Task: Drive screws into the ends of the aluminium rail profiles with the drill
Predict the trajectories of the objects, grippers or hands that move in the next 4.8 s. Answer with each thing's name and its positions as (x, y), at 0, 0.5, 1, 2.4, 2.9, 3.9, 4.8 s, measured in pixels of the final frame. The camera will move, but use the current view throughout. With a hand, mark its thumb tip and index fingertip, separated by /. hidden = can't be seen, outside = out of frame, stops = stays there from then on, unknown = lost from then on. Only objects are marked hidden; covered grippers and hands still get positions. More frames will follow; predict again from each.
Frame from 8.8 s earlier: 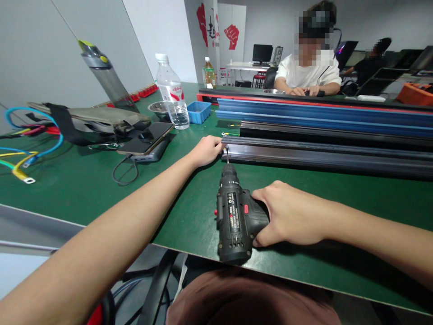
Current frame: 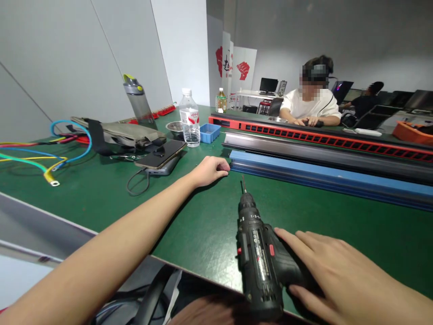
black cordless drill: (273, 257) (267, 232) stops
blue aluminium rail: (326, 178) (326, 178) (326, 178) (326, 178) (326, 178) (323, 181) (311, 182)
left hand: (228, 174)/(228, 173) (226, 170)/(228, 171) (224, 168)/(227, 168) (217, 164)/(221, 164) (218, 168)/(216, 169) (225, 166)/(222, 167) (227, 167)/(226, 167)
right hand: (302, 282)/(275, 235) (280, 239)/(265, 211) (278, 235)/(264, 209) (278, 235)/(264, 208) (278, 241)/(265, 212) (313, 177)/(310, 169) (291, 206)/(296, 212)

